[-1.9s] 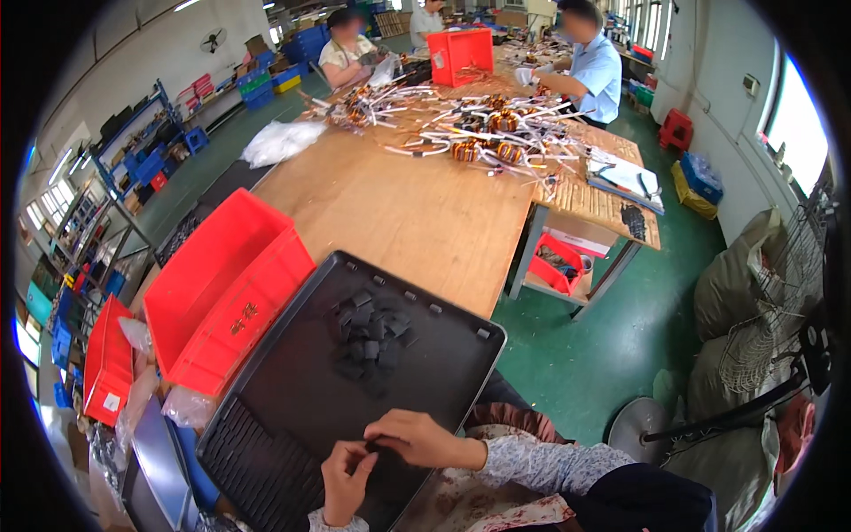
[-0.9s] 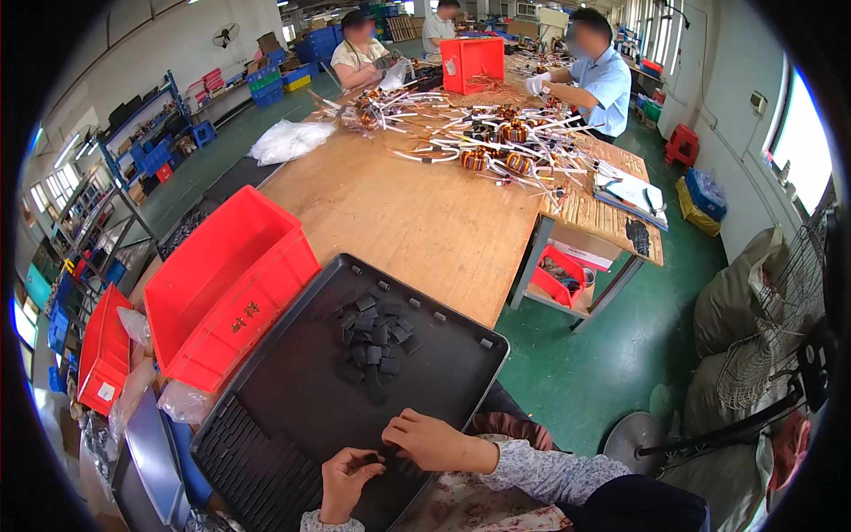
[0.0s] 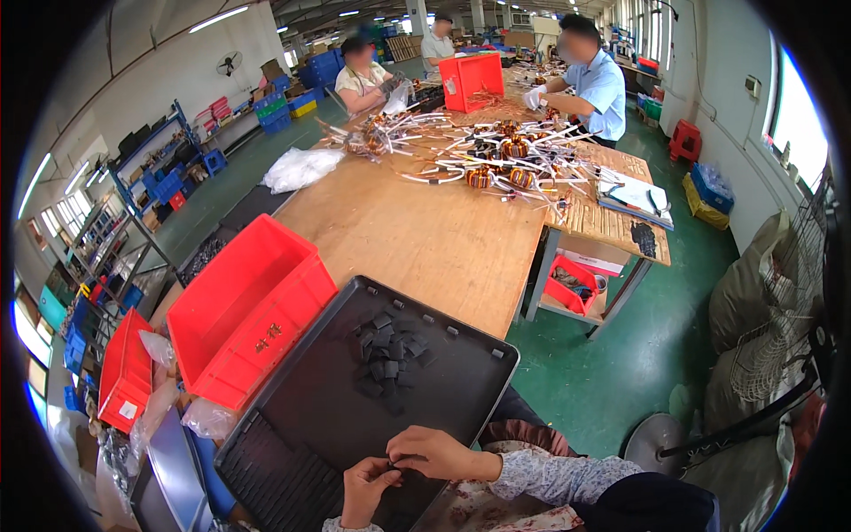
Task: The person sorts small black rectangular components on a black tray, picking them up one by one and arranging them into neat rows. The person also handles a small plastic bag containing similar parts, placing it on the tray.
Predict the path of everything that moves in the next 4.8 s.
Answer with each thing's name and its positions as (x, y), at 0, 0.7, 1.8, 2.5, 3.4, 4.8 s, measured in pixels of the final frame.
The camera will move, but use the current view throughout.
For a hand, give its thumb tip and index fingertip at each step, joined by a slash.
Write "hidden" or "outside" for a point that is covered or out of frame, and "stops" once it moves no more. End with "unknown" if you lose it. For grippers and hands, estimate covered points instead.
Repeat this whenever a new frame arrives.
small black rectangular component: (392, 465) (292, 430) hidden hidden hidden hidden
small black rectangular component: hidden hidden hidden hidden (323, 462) (379, 468)
left hand: (397, 470)/(396, 464) (296, 440)/(294, 426) (303, 448)/(308, 442) (307, 449)/(311, 442) (331, 455)/(328, 445) (379, 459)/(386, 461)
right hand: (400, 465)/(395, 457) (401, 465)/(385, 448) (407, 469)/(397, 461) (411, 467)/(402, 455) (414, 469)/(401, 456) (429, 494)/(424, 485)

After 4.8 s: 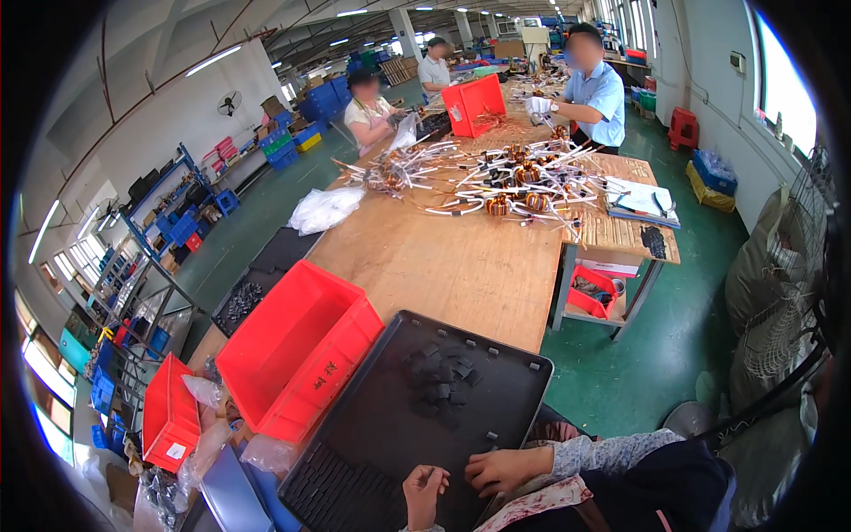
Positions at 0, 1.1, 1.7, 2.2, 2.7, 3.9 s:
pile of small black components: (440, 378) (440, 378) (440, 378) (439, 373) (434, 389) (452, 419)
small black rectangular component: (439, 479) (449, 471) stops
left hand: (439, 470)/(444, 472) (457, 475)/(453, 468) (450, 468)/(453, 460) stops
right hand: (484, 497)/(478, 489) (453, 468)/(453, 464) (481, 399)/(477, 372) (471, 391)/(465, 360) (417, 368)/(407, 345) (442, 360)/(432, 344)

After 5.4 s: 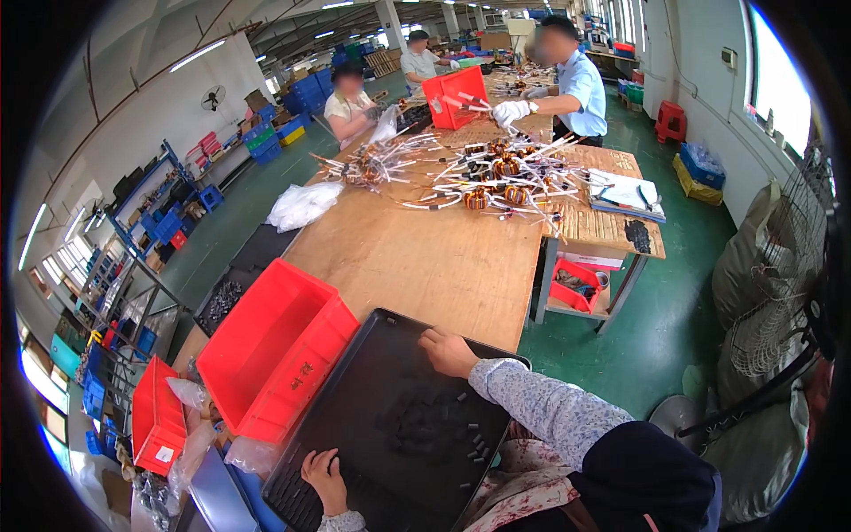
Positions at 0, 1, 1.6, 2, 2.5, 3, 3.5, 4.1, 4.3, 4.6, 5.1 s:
small black rectangular component: hidden (419, 450) (410, 457) (421, 464) (426, 459) (425, 458) (329, 452) hidden hidden hidden hidden
left hand: (338, 461)/(336, 454) (424, 457)/(418, 441) (413, 456)/(411, 449) (430, 461)/(425, 462) (438, 462)/(433, 457) (433, 459)/(433, 453) (333, 454)/(329, 446) (378, 459)/(366, 448) (434, 460)/(419, 442) (432, 459)/(428, 454) (437, 463)/(435, 464)
right hand: (430, 351)/(423, 343) (432, 348)/(426, 341) (437, 345)/(430, 337) (450, 410)/(442, 403) (426, 452)/(414, 444) (431, 456)/(415, 452) (443, 455)/(424, 441) (438, 440)/(425, 426) (438, 441)/(428, 426) (437, 464)/(433, 448) (477, 460)/(469, 444)

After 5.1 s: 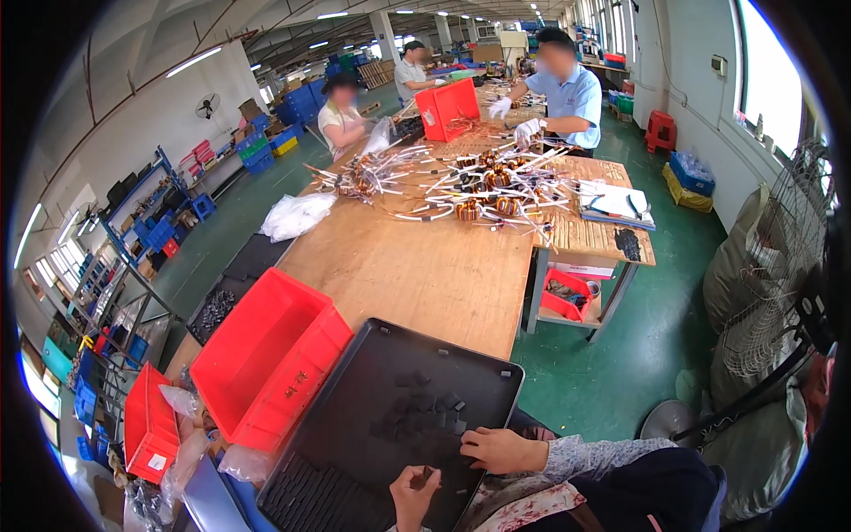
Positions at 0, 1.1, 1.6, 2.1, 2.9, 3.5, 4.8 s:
small black rectangular component: (428, 473) (442, 472) (438, 471) (440, 471) (315, 461) hidden hidden
left hand: (432, 471)/(430, 472) (446, 479)/(437, 466) (446, 478)/(436, 466) (448, 474)/(445, 464) (329, 462)/(322, 451) (391, 438)/(382, 433) (428, 473)/(428, 466)
right hand: (472, 467)/(463, 452) (442, 460)/(443, 454) (438, 463)/(439, 460) (446, 467)/(442, 463) (476, 489)/(457, 484) (472, 486)/(466, 480) (430, 469)/(427, 464)

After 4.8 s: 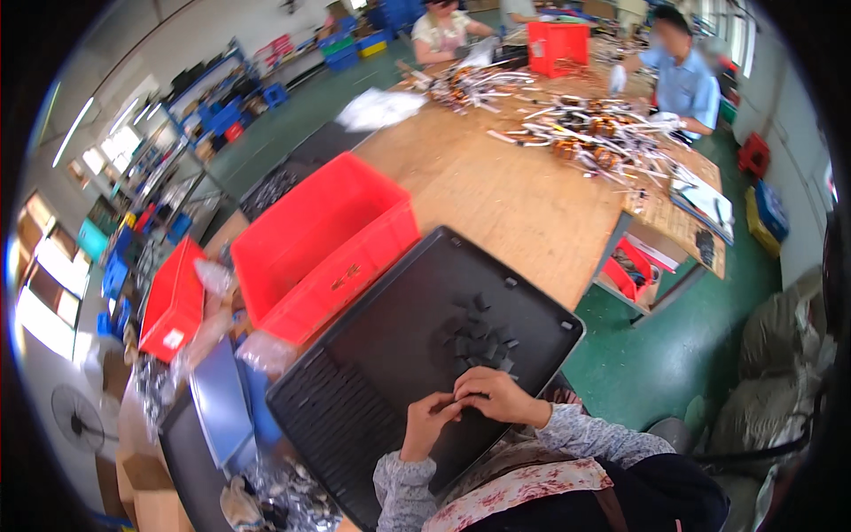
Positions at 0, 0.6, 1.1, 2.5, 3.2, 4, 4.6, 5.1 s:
small black rectangular component: (455, 400) (339, 359) hidden hidden hidden hidden hidden hidden
small black rectangular component: hidden hidden hidden (464, 416) (453, 405) (330, 352) (333, 344) (338, 349)
left hand: (456, 405)/(458, 397) (341, 363)/(341, 351) (439, 411)/(432, 393) (466, 418)/(467, 416) (449, 411)/(456, 405) (337, 361)/(333, 346) (335, 349)/(336, 337) (340, 360)/(343, 345)

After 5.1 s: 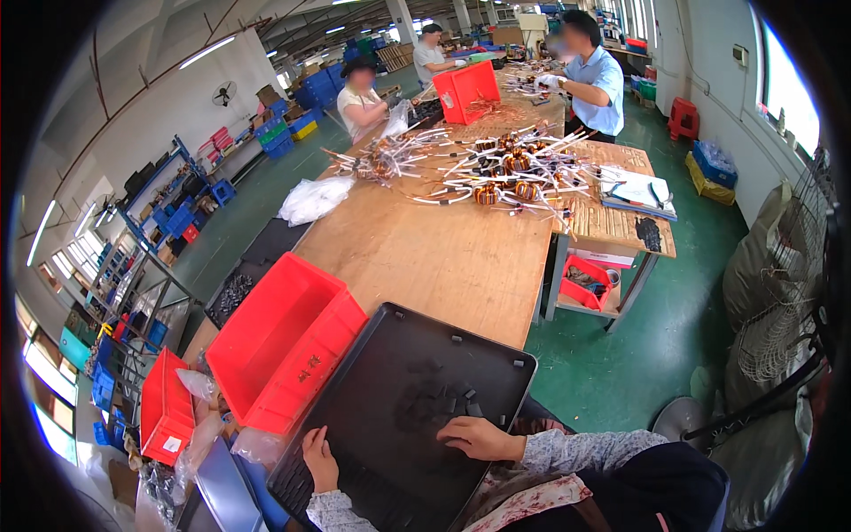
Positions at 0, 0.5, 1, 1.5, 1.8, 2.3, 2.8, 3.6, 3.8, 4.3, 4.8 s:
small black rectangular component: hidden hidden (432, 459) (436, 452) (442, 454) (440, 452) (441, 456) (310, 435) hidden hidden hidden
left hand: (325, 443)/(324, 429) (343, 451)/(341, 438) (436, 456)/(434, 457) (437, 458)/(432, 447) (445, 460)/(444, 452) (448, 457)/(446, 449) (446, 456)/(449, 448) (327, 443)/(321, 430) (397, 463)/(388, 449) (448, 471)/(442, 460) (433, 468)/(427, 470)
right hand: (449, 447)/(440, 437) (448, 443)/(438, 433) (468, 443)/(463, 427) (478, 469)/(463, 460) (454, 442)/(450, 437) (448, 451)/(434, 442) (446, 452)/(439, 454) (464, 451)/(449, 443) (459, 449)/(443, 439) (491, 476)/(477, 473) (470, 465)/(463, 459)

